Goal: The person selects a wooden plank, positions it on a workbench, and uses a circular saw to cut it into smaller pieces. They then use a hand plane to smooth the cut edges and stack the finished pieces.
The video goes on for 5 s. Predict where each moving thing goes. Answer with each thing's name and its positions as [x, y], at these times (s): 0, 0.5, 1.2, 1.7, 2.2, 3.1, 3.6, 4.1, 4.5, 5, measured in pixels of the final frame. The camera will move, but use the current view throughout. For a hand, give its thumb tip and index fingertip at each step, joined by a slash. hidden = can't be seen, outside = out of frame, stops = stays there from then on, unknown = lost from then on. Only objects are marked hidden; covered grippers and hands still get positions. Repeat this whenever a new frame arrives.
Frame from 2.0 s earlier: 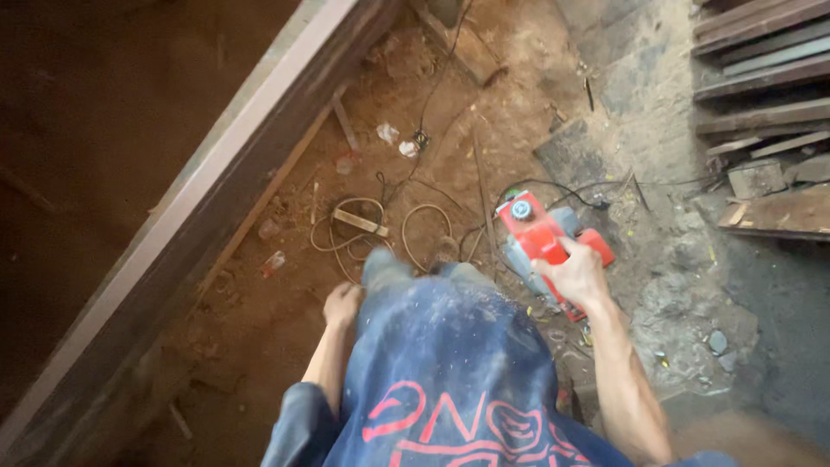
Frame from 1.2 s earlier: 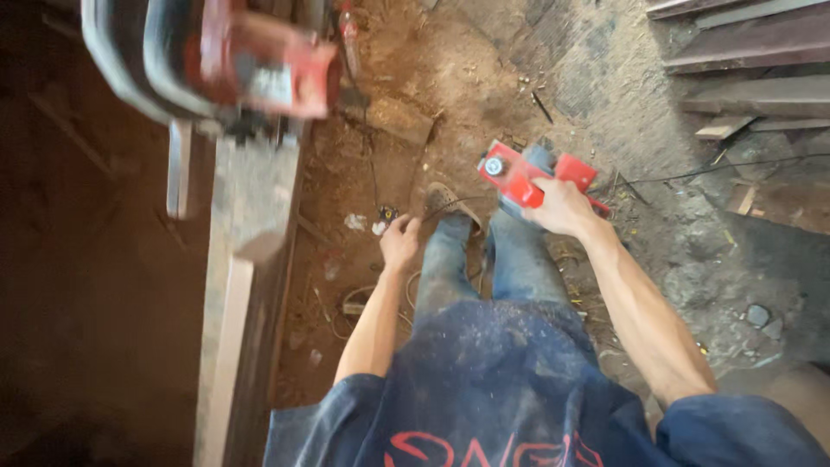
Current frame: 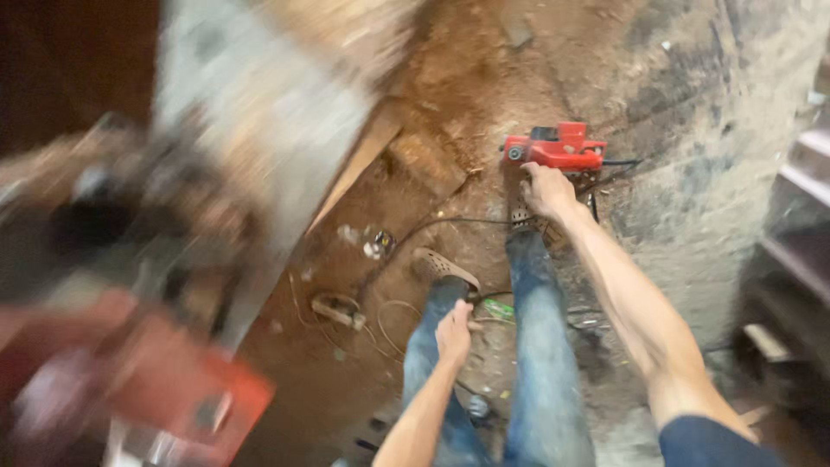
red and grey circular saw: [117, 324] [117, 324] [170, 296] outside outside outside outside outside outside outside
left hand: [464, 312]/[471, 317] [356, 374]/[364, 362] [331, 419]/[336, 402] [236, 445]/[246, 416] [223, 465]/[206, 434] outside outside outside outside outside
right hand: [522, 185]/[522, 173] outside [213, 306]/[194, 249] outside outside outside outside outside outside outside

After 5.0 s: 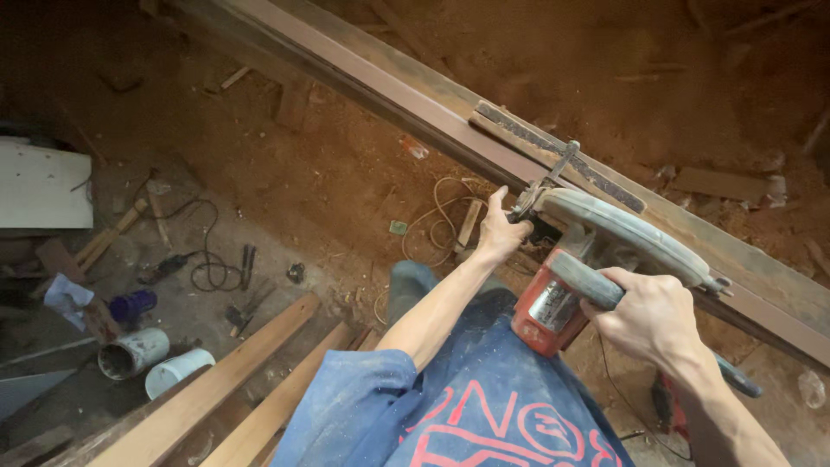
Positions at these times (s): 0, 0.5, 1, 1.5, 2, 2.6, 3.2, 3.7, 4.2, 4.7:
red and grey circular saw: [586, 257] [499, 205] [416, 149] [330, 93] [254, 50] outside outside [212, 156] [358, 283] [428, 209]
long dark brown plank: [467, 140] [467, 140] [467, 140] [467, 140] [467, 140] [467, 140] [467, 140] [467, 140] [429, 98] [429, 102]
left hand: [529, 227]/[501, 187] [459, 184]/[440, 147] [394, 138]/[379, 110] [326, 95]/[311, 70] [259, 57]/[252, 40] outside outside [247, 41]/[283, 35] [385, 126]/[406, 75] [416, 93]/[448, 38]
right hand: [586, 300]/[590, 277] [487, 237]/[494, 219] [385, 172]/[398, 154] [283, 105]/[301, 90] [193, 46]/[209, 40] outside outside [173, 186]/[213, 168] [332, 291]/[358, 295] [395, 234]/[432, 238]

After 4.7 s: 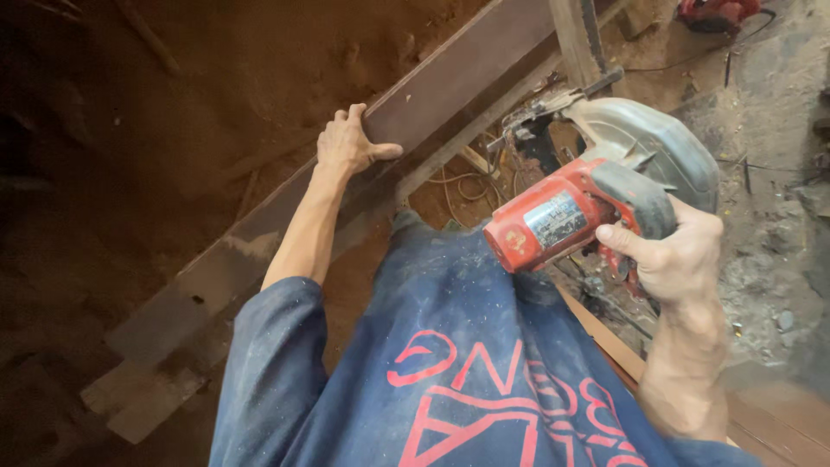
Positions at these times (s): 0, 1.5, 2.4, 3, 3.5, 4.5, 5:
red and grey circular saw: [603, 188] [385, 133] [373, 130] stops
long dark brown plank: [370, 149] [322, 224] stops
left hand: [401, 155]/[359, 100] [377, 239]/[362, 239] [380, 221]/[365, 219] [381, 393]/[377, 400] [462, 403]/[464, 406] outside outside
right hand: [603, 228]/[616, 197] [414, 167]/[381, 144] [401, 214]/[395, 204] [331, 372]/[312, 364] [423, 439]/[414, 436] outside outside

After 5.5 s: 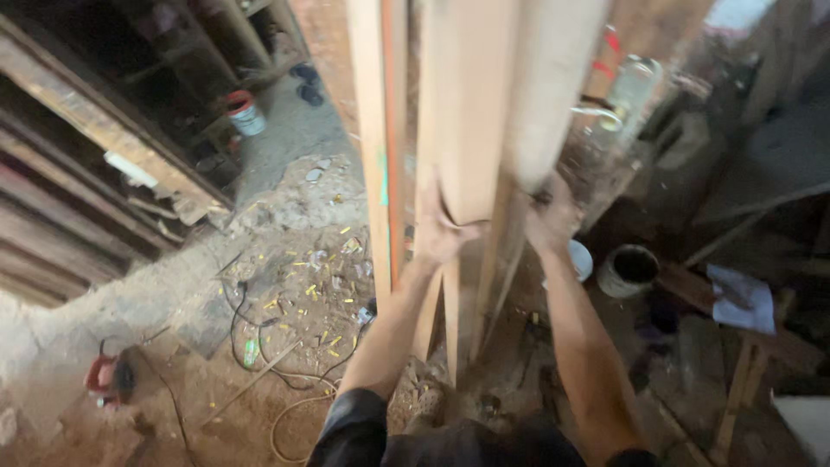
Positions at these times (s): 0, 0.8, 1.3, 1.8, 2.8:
long light wooden plank: [467, 156] [522, 161] [509, 232] [509, 232] hidden
left hand: [489, 228]/[441, 162] [538, 221]/[488, 180] [423, 435]/[414, 419] [385, 455]/[379, 455] outside
right hand: [520, 188]/[539, 167] [508, 345]/[522, 320] [511, 382]/[515, 369] [474, 390]/[469, 386] outside

